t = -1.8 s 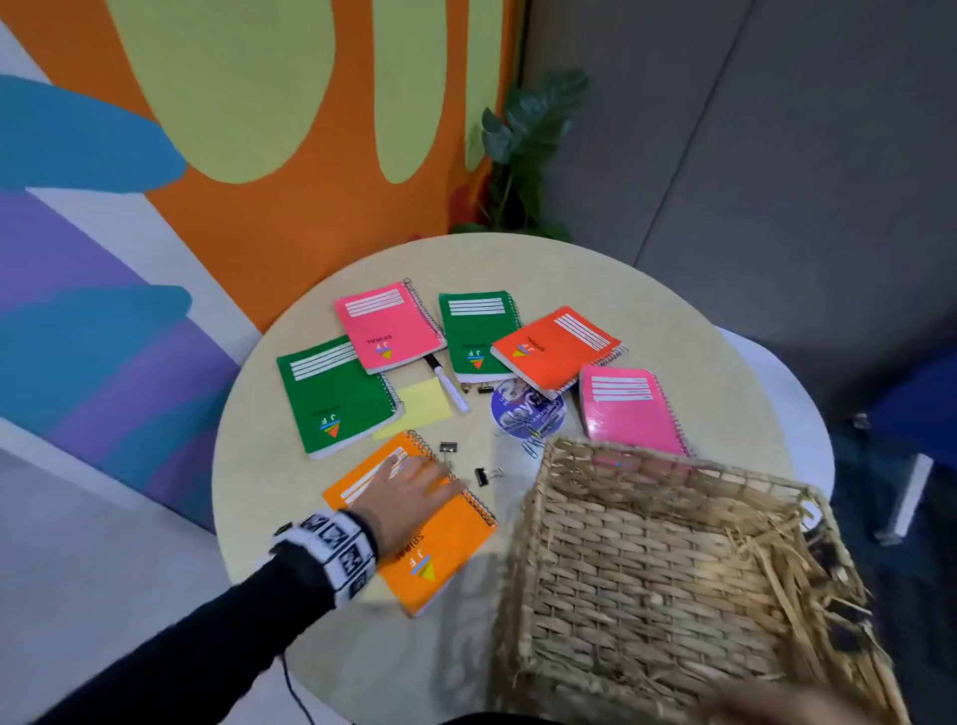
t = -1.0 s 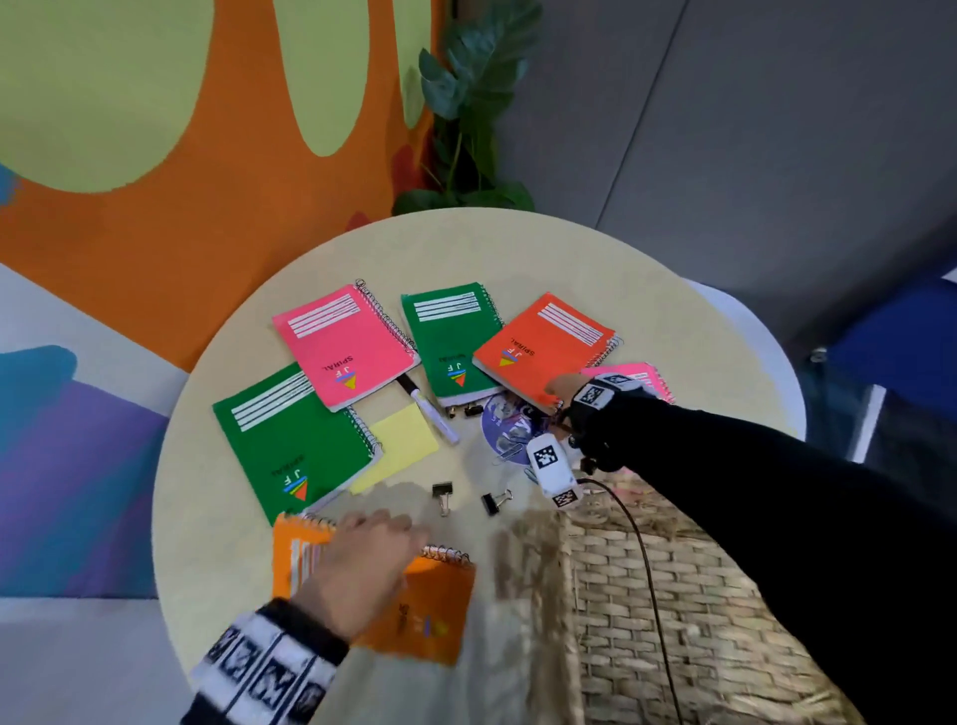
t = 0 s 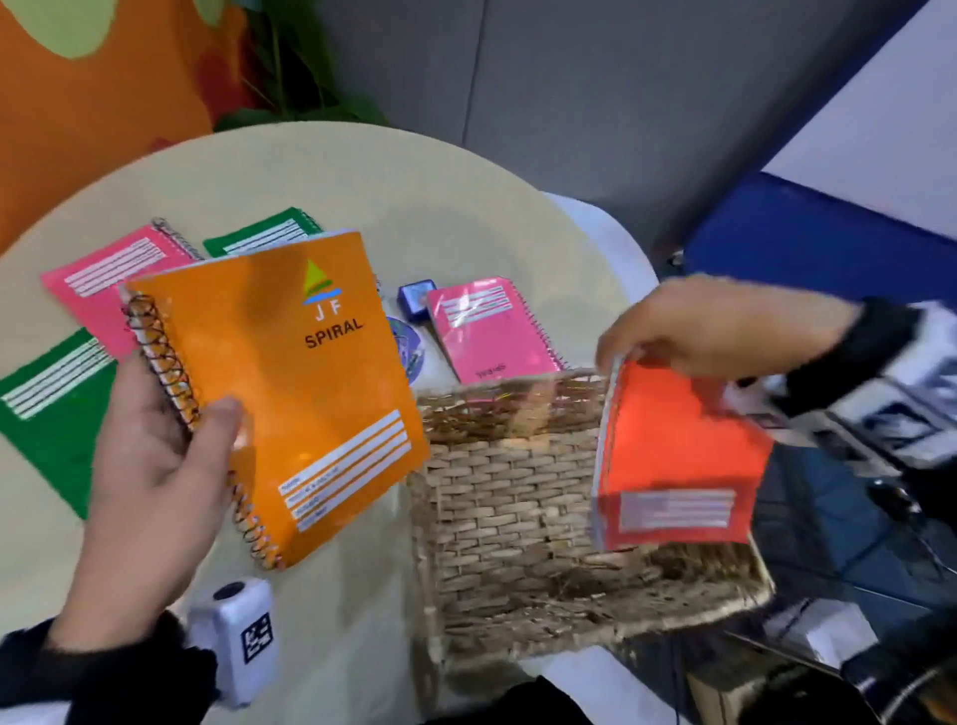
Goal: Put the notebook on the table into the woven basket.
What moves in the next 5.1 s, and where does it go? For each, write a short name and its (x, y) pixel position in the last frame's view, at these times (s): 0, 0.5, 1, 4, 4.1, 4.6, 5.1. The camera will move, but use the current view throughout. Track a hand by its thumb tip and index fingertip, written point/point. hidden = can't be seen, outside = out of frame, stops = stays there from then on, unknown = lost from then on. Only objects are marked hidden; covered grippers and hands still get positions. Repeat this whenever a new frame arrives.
light orange spiral notebook: (284, 396) (521, 484) (633, 511) hidden hidden hidden hidden
red-orange spiral notebook: (680, 456) (645, 516) hidden hidden hidden hidden hidden
pink spiral notebook: (123, 284) (123, 284) (123, 284) (612, 502) (613, 503) (601, 460) (590, 422)
green spiral notebook: (63, 411) (63, 411) (63, 411) (438, 438) (455, 445) (639, 479) (618, 518)
green spiral notebook: (269, 239) (269, 239) (269, 239) (269, 239) (269, 239) (269, 239) (311, 274)
left hand: (231, 378)/(223, 350) (469, 465)/(478, 411) (415, 461)/(424, 429) (401, 395)/(380, 341) (420, 391)/(423, 349) (587, 390)/(572, 347) (310, 323)/(326, 290)
right hand: (648, 354)/(596, 375) (602, 487)/(546, 421) (646, 526)/(653, 505) (570, 539)/(530, 519) (595, 518)/(541, 494) (686, 486)/(659, 448) (654, 519)/(654, 485)

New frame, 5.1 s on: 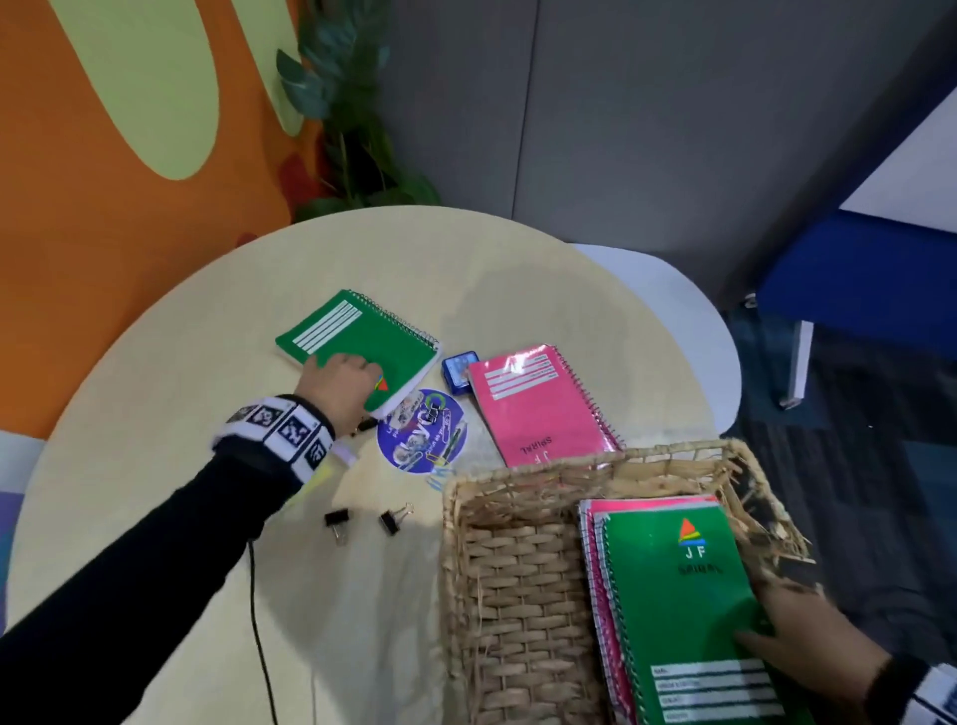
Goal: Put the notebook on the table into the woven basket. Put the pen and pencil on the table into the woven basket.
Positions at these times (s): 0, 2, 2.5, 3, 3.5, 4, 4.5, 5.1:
green spiral notebook: (688, 620) (699, 642) hidden hidden hidden hidden hidden hidden
pink spiral notebook: (540, 407) hidden (687, 606) (654, 555) (621, 504) (621, 504) hidden hidden
green spiral notebook: (359, 350) hidden (397, 595) (706, 616) (716, 620) (685, 599) stops
white marker pen with black cap: (341, 451) (341, 451) (341, 451) (341, 451) (341, 451) (300, 434) (260, 423) (241, 500)

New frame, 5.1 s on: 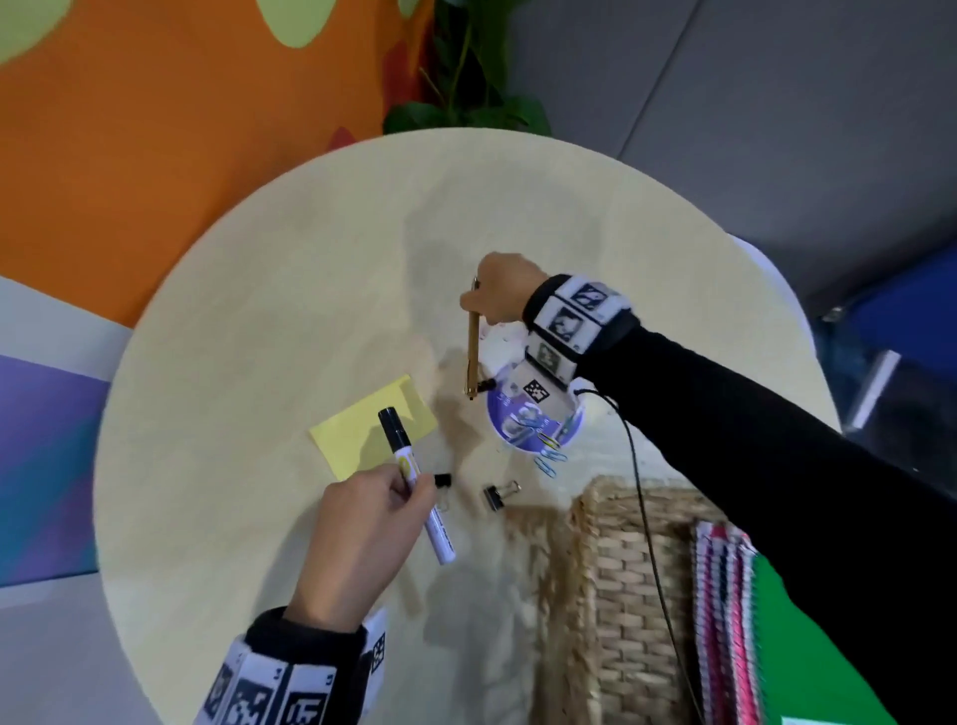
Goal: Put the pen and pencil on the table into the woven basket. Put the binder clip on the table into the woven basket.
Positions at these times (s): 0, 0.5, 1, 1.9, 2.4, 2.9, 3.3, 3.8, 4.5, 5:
white marker pen with black cap: (417, 484) (630, 569) (703, 635) (645, 617) stops
wooden pencil: (473, 347) (667, 585) (667, 599) (668, 622) stops
black binder clip: (443, 481) (443, 481) (443, 481) (443, 481) (443, 474) (404, 483) (380, 512) (526, 559) hidden hidden
black binder clip: (495, 496) (495, 496) (495, 496) (495, 496) (495, 496) (537, 519) (576, 540) (633, 571) hidden hidden
left hand: (431, 473)/(405, 521) (628, 547)/(604, 580) (715, 607)/(674, 617) (684, 509)/(658, 519) (453, 480)/(438, 470) (405, 489)/(405, 486) (392, 514)/(390, 514) (547, 554)/(539, 548) (653, 597)/(654, 606) (691, 571)/(677, 563)
right hand: (470, 303)/(488, 318) (661, 562)/(680, 573) (693, 562)/(706, 555) (830, 607)/(824, 607) (539, 476)/(537, 479) (488, 485)/(498, 464) (478, 493)/(486, 485) (641, 604)/(622, 571) (739, 620)/(719, 569) (761, 642)/(746, 596)

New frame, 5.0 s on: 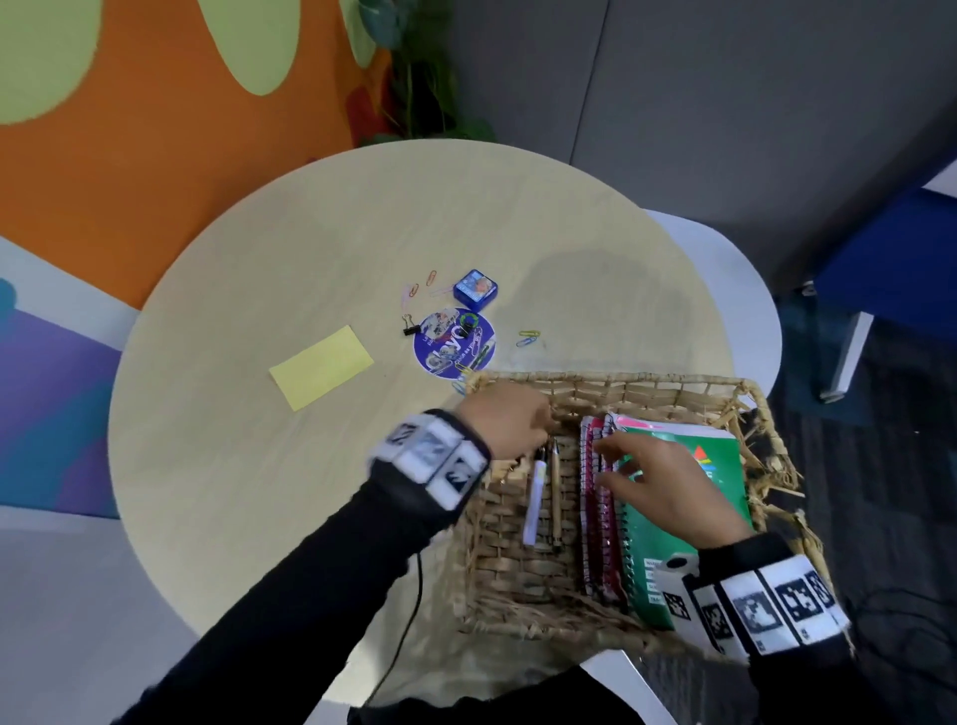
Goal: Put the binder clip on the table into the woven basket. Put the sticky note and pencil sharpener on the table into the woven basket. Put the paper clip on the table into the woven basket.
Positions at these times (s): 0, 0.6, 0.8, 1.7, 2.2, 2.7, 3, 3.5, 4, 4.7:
black binder clip: (411, 329) (411, 329) (411, 329) (411, 329) (411, 329) (411, 329) (411, 329) (419, 327) (404, 323) (484, 438)
black binder clip: (467, 327) (467, 327) (467, 327) (467, 327) (467, 327) (467, 327) (467, 327) (467, 327) (454, 329) (511, 478)
yellow sticky note pad: (321, 368) (331, 367) (337, 367) (395, 335) (560, 400) (546, 416) (525, 418) stops
blue pencil sharpener: (476, 288) (476, 288) (471, 291) (512, 535) stops
left hand: (538, 424)/(537, 427) (327, 381)/(294, 346) (326, 382)/(309, 345) (386, 367)/(391, 361) (509, 387)/(523, 380) (502, 400)/(514, 392) (479, 340)/(478, 342) (413, 328)/(419, 323) (412, 328)/(412, 318) (497, 459)/(494, 437)
right hand: (598, 476)/(592, 447) (476, 260)/(475, 251) (457, 282)/(467, 253) (518, 556)/(503, 501) (513, 572)/(504, 483) (614, 551)/(608, 476) (604, 466)/(596, 423) (474, 303)/(470, 290) (457, 331)/(459, 320) (508, 483)/(499, 465)

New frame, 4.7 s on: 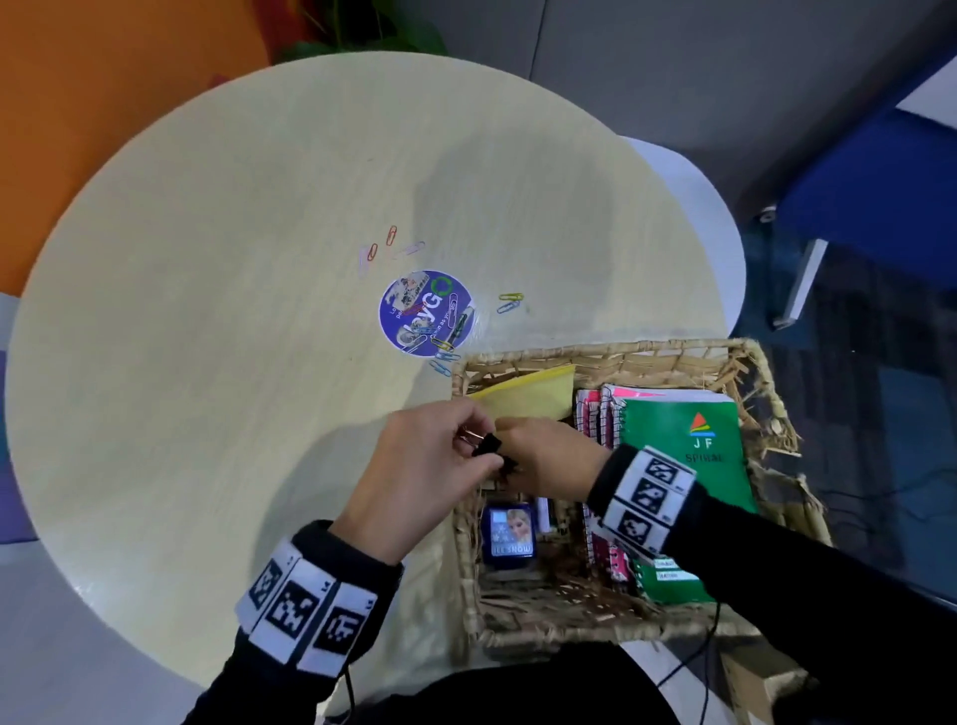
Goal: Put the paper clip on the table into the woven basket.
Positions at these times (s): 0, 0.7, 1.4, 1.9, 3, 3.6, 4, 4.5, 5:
pink paper clip: (363, 257) (363, 257) (363, 257) (362, 256) (404, 334) (506, 462) (507, 474) (507, 488) (507, 488)
pink paper clip: (411, 248) (411, 248) (411, 248) (411, 248) (487, 373) (516, 455) (513, 467) (510, 483) (510, 483)
left hand: (502, 467)/(496, 444) (536, 484)/(528, 492) (387, 296)/(388, 296) (367, 256)/(350, 265) (414, 345)/(416, 340) (499, 480)/(515, 477) (512, 526)/(506, 515) (390, 335)/(391, 332) (409, 347)/(405, 344)
right hand: (507, 476)/(493, 455) (607, 462)/(599, 416) (554, 271)/(546, 255) (428, 224)/(423, 228) (509, 391)/(509, 383) (524, 465)/(528, 462) (564, 461)/(561, 459) (557, 351)/(554, 347) (472, 259)/(470, 260)

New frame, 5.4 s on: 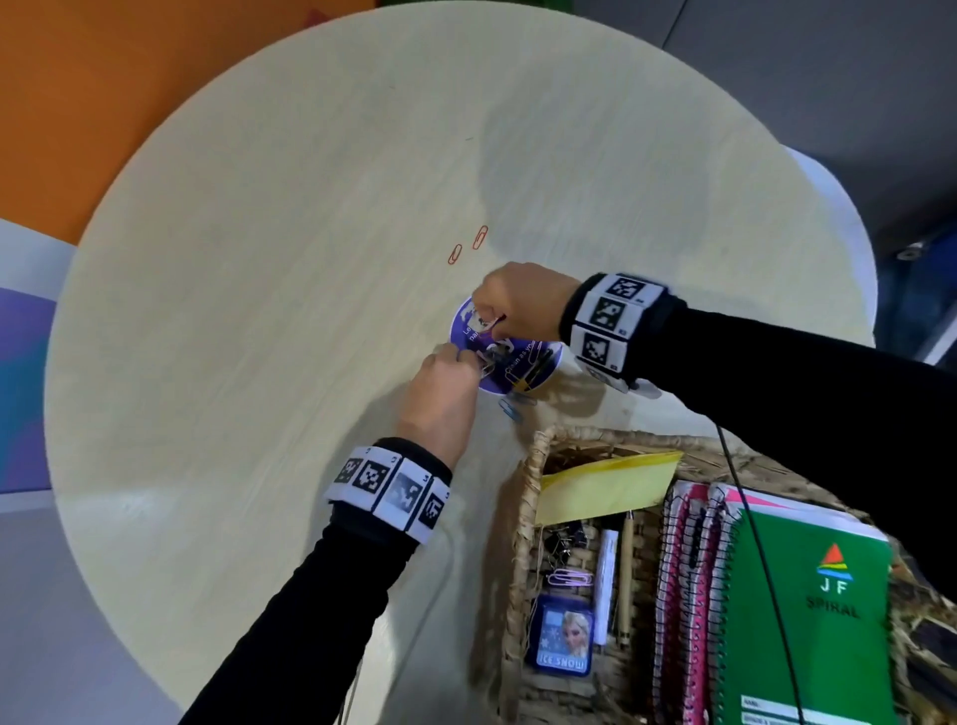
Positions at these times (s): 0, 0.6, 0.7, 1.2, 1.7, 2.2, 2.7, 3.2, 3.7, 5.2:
white paper clip: (486, 363) (442, 428) (460, 432) (574, 574) (571, 576) (569, 577) (569, 577) (569, 577) (569, 577) hidden
white paper clip: (492, 323) (531, 421) (539, 442) (575, 531) (574, 552) (574, 571) (574, 571) (574, 571) (574, 571) hidden
red paper clip: (455, 254) (455, 254) (455, 254) (455, 254) (455, 254) (455, 254) (456, 256) (455, 279) (455, 310) hidden
red paper clip: (480, 236) (480, 236) (480, 236) (480, 236) (480, 236) (480, 236) (480, 236) (481, 236) (508, 248) hidden
left hand: (458, 377)/(464, 375) (436, 446)/(437, 431) (450, 454)/(454, 440) (547, 625)/(577, 619) (566, 658)/(548, 622) (473, 348)/(486, 341) (461, 243)/(448, 251) (438, 240)/(439, 250) (450, 309)/(456, 311) (607, 561)/(611, 552)
right hand: (498, 326)/(498, 319) (545, 358)/(547, 355) (582, 442)/(576, 442) (594, 565)/(594, 557) (686, 601)/(678, 579) (666, 393)/(657, 389) (529, 232)/(523, 243) (497, 237)/(486, 235) (525, 240)/(518, 240) (748, 614)/(740, 600)

